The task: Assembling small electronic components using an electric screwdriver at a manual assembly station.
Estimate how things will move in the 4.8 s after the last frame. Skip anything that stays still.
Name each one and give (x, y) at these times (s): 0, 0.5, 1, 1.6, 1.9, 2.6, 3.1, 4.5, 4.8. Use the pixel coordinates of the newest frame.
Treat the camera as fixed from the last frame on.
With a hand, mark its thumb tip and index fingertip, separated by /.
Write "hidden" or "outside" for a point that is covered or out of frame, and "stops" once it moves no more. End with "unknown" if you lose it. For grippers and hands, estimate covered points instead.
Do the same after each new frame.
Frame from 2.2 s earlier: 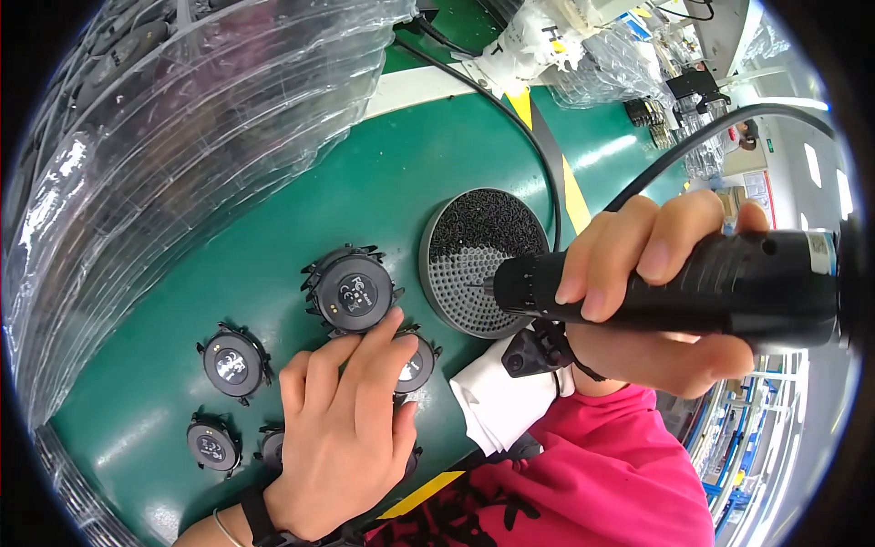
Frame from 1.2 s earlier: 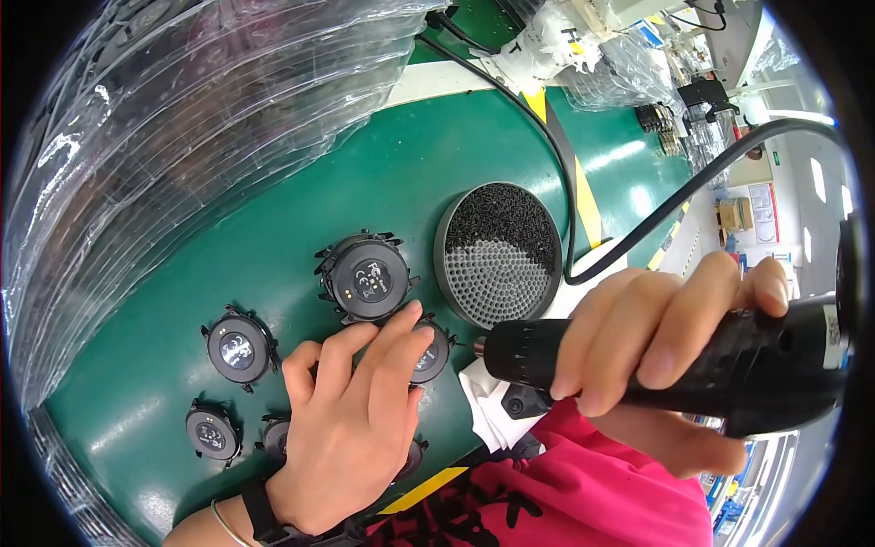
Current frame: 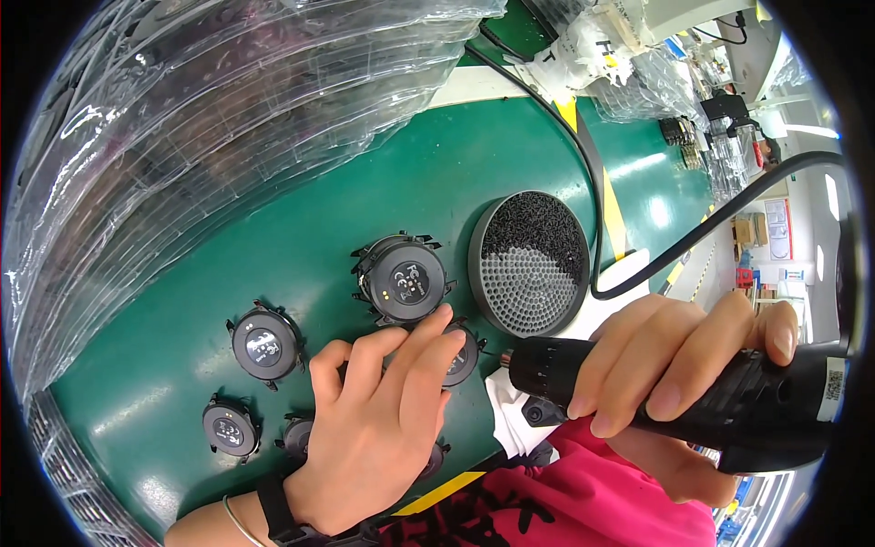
black electric screwdriver: (684, 392) (681, 386) (673, 390) (654, 404) (643, 411) (604, 454) (694, 372) (676, 339) (665, 345)
round black watch case: (451, 354) hidden hidden (443, 362) (442, 362) (435, 366) (452, 363) (463, 351) (461, 352)

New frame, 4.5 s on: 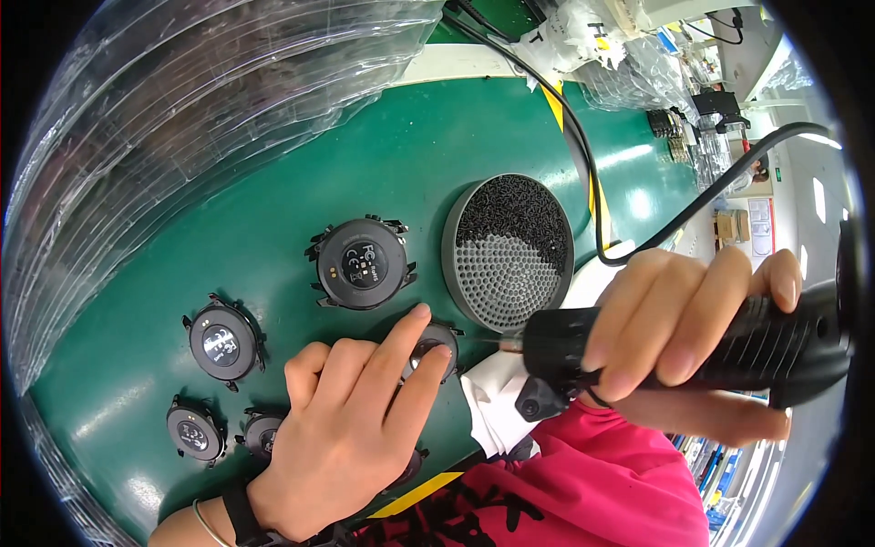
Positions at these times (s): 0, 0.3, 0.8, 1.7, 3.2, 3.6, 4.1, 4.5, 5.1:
black electric screwdriver: (690, 346) (681, 354) (660, 373) (652, 405) (684, 202) (672, 207) (677, 346) (664, 360) (616, 420)
round black watch case: (429, 351) (427, 353) (425, 355) (421, 357) (457, 297) (449, 312) (436, 331) (432, 336) (421, 343)
left hand: (396, 399)/(425, 355) (392, 395)/(421, 359) (390, 395)/(420, 361) (386, 401)/(420, 363) (434, 334)/(464, 301) (420, 357)/(453, 306) (403, 391)/(437, 328) (396, 394)/(432, 336) (391, 395)/(422, 340)

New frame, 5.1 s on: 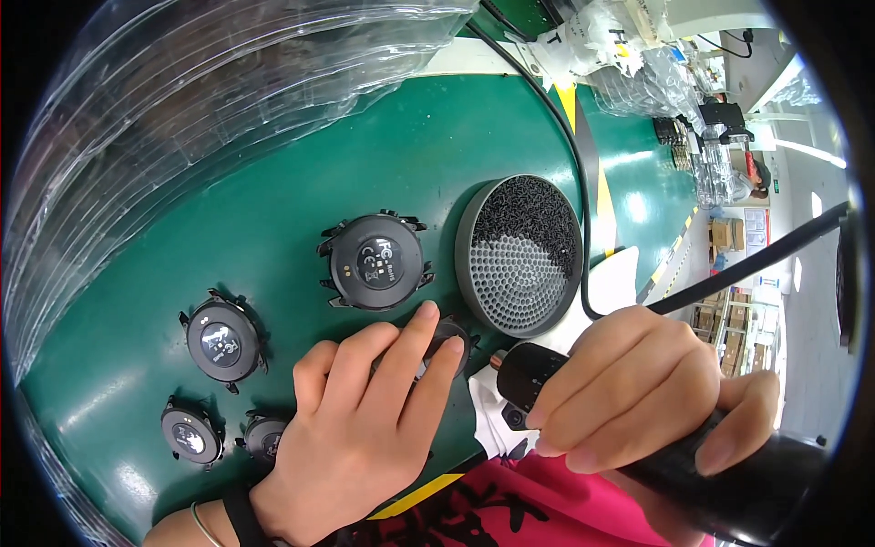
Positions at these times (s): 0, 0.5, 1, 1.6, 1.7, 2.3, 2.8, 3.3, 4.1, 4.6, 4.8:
black electric screwdriver: (663, 435) (776, 298) hidden hidden hidden (832, 370) (807, 375) (827, 368) hidden hidden hidden
round black watch case: (442, 347) (438, 287) hidden hidden hidden hidden hidden hidden hidden hidden hidden
left hand: (407, 400)/(445, 345) (374, 382)/(450, 259) (450, 313)/(556, 142) unknown
right hand: outside/(705, 505) (828, 374)/(811, 230) unknown

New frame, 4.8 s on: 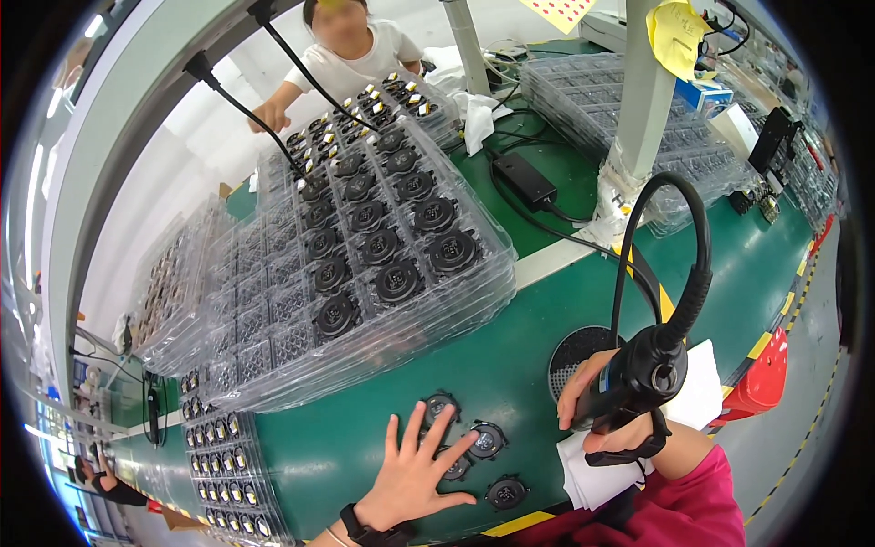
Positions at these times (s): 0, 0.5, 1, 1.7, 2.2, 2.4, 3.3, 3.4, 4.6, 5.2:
black electric screwdriver: (632, 382) (620, 380) (607, 388) (606, 388) (607, 388) (603, 393) (572, 390) (566, 389) stops
round black watch case: (506, 492) (533, 491) hidden hidden hidden hidden (524, 455) stops
round black watch case: (440, 408) (479, 393) stops
left hand: (476, 501)/(470, 434) (523, 510)/(557, 448) (504, 481)/(536, 442) (503, 471)/(535, 442) (504, 473)/(535, 442) (507, 499)/(534, 465) outside outside outside outside
right hand: (572, 461)/(576, 385) (572, 447)/(568, 397) (553, 458)/(551, 381) (553, 458)/(553, 380) (553, 459)/(551, 382) (549, 462)/(548, 386) (546, 453)/(543, 375) (542, 442)/(533, 377) (540, 433)/(537, 373) (537, 437)/(538, 374)

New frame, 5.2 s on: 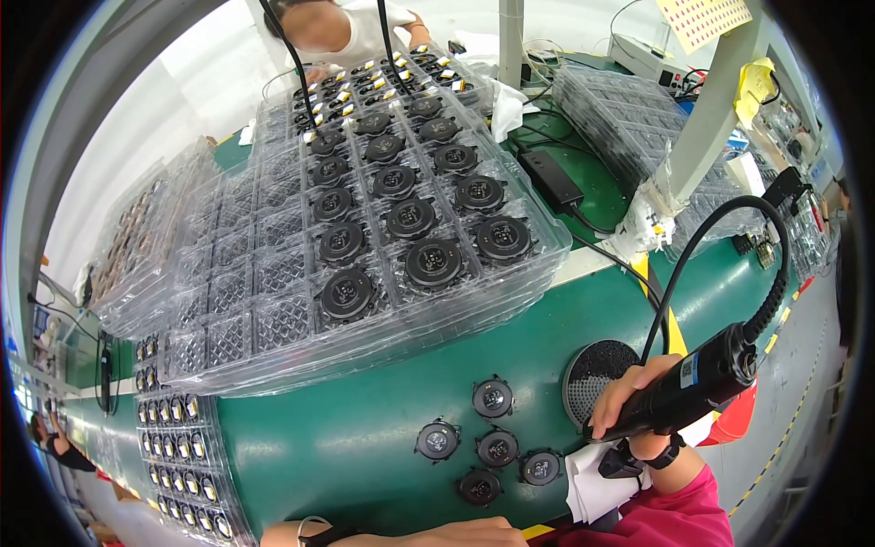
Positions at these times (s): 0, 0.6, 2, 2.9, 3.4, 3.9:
black electric screwdriver: (678, 390) (679, 389) (677, 393) (666, 403) stops
right hand: (653, 447)/(640, 381) (656, 447)/(640, 384) (652, 453)/(638, 385) (646, 462)/(629, 384) stops

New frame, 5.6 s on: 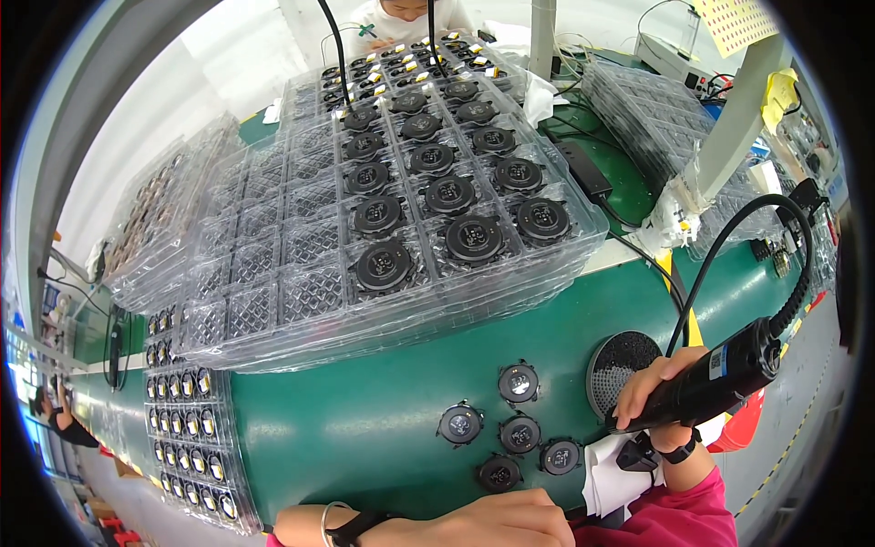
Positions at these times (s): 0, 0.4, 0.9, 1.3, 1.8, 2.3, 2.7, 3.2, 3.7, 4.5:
black electric screwdriver: (704, 380) (705, 381) (705, 384) (700, 363) (714, 334) (681, 334) (668, 345) (646, 364) (641, 369) (667, 354)
round black watch case: (561, 457) (561, 457) (561, 457) (561, 457) (570, 432) (562, 416) stops
left hand: outside outside outside (541, 498)/(571, 456) (575, 435)/(593, 418) (563, 410)/(582, 391) (552, 414)/(577, 393) (547, 414)/(572, 395) (544, 417)/(568, 398) (552, 420)/(571, 396)
right hand: (685, 443)/(667, 366) (685, 441)/(669, 365) (683, 451)/(669, 370) (681, 427)/(660, 350) (721, 386)/(697, 315) (678, 388)/(669, 311) (677, 394)/(673, 321) (650, 417)/(646, 345) (646, 419)/(641, 348) (685, 400)/(666, 333)

